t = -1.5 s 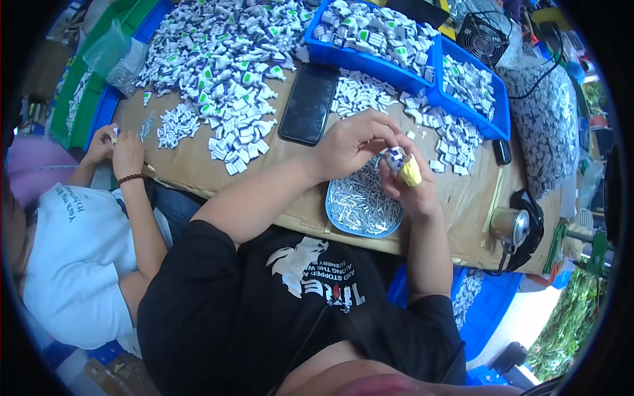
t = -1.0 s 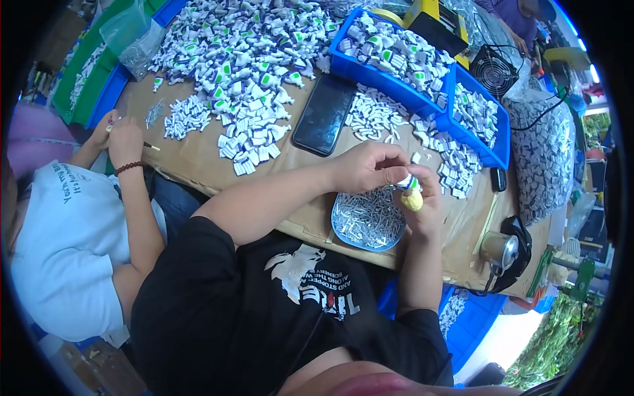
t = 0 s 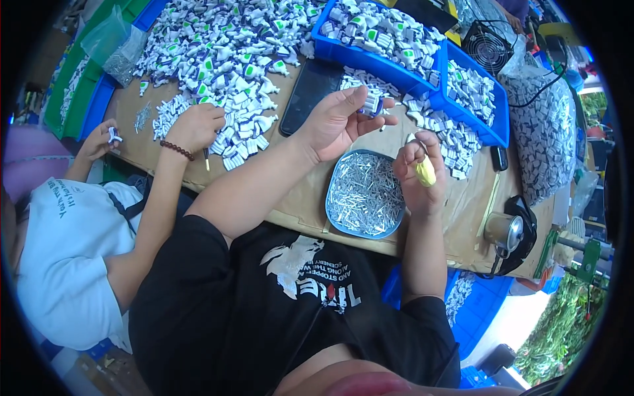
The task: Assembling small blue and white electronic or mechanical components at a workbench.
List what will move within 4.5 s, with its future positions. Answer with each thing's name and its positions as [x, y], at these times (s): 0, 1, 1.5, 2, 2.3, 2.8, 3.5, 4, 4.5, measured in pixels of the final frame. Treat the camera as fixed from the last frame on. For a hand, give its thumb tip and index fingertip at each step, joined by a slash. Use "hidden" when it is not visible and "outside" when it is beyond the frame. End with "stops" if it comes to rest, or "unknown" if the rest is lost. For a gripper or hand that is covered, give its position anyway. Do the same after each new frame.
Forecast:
blue and white plastic component with green patch: [371, 103] [364, 109] [363, 108] [363, 104] [359, 103] [361, 107] [392, 161] [383, 147] [390, 156]
left hand: [360, 85]/[379, 97] [362, 100]/[353, 105] [360, 94]/[359, 101] [359, 94]/[355, 100] [358, 94]/[351, 101] [361, 98]/[350, 106] [392, 145]/[397, 151] [387, 147]/[382, 146] [388, 162]/[391, 148]
right hand: [428, 172]/[419, 132] [425, 163]/[415, 131] [424, 165]/[417, 131] [425, 164]/[414, 131] [424, 165]/[412, 132] [415, 166]/[408, 135] [380, 171]/[399, 143] [382, 160]/[390, 137] [390, 164]/[399, 146]

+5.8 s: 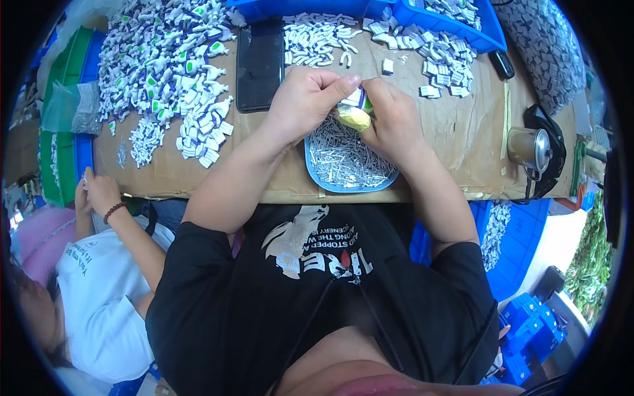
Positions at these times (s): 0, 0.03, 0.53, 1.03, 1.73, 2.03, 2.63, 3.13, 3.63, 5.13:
blue and white plastic component with green patch: hidden hidden hidden hidden hidden hidden [361, 67] [362, 70] [404, 48] [391, 56]
small white plastic lever: hidden hidden hidden hidden hidden hidden hidden hidden [304, 48] [358, 67]
left hand: [358, 80]/[355, 101] [358, 79]/[356, 100] [360, 78]/[363, 99] [354, 74]/[350, 85] [224, 50]/[220, 37] [228, 53]/[223, 44] [359, 83]/[352, 65] [355, 88]/[355, 74] [315, 51]/[312, 43] [352, 80]/[350, 69]
right hand: [350, 112]/[359, 90] [350, 112]/[360, 90] [342, 113]/[362, 87] [351, 100]/[359, 82] [362, 137]/[353, 102] [358, 157]/[328, 148] [356, 129]/[350, 122] [366, 102]/[372, 90] [402, 74]/[412, 32] [390, 81]/[400, 36]

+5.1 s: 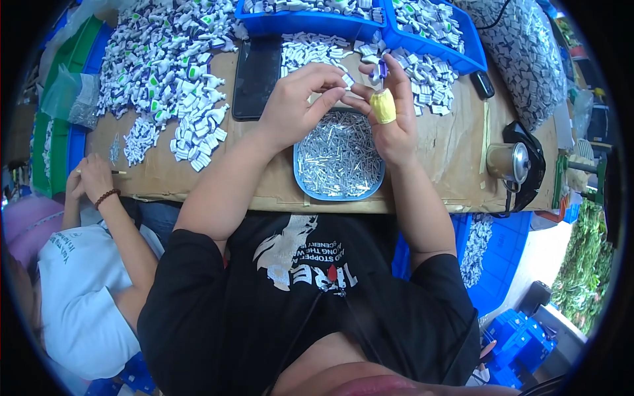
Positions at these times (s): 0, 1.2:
blue and white plastic component with green patch: [378, 72] [353, 89]
right hand: [376, 95]/[388, 55] [355, 108]/[355, 77]

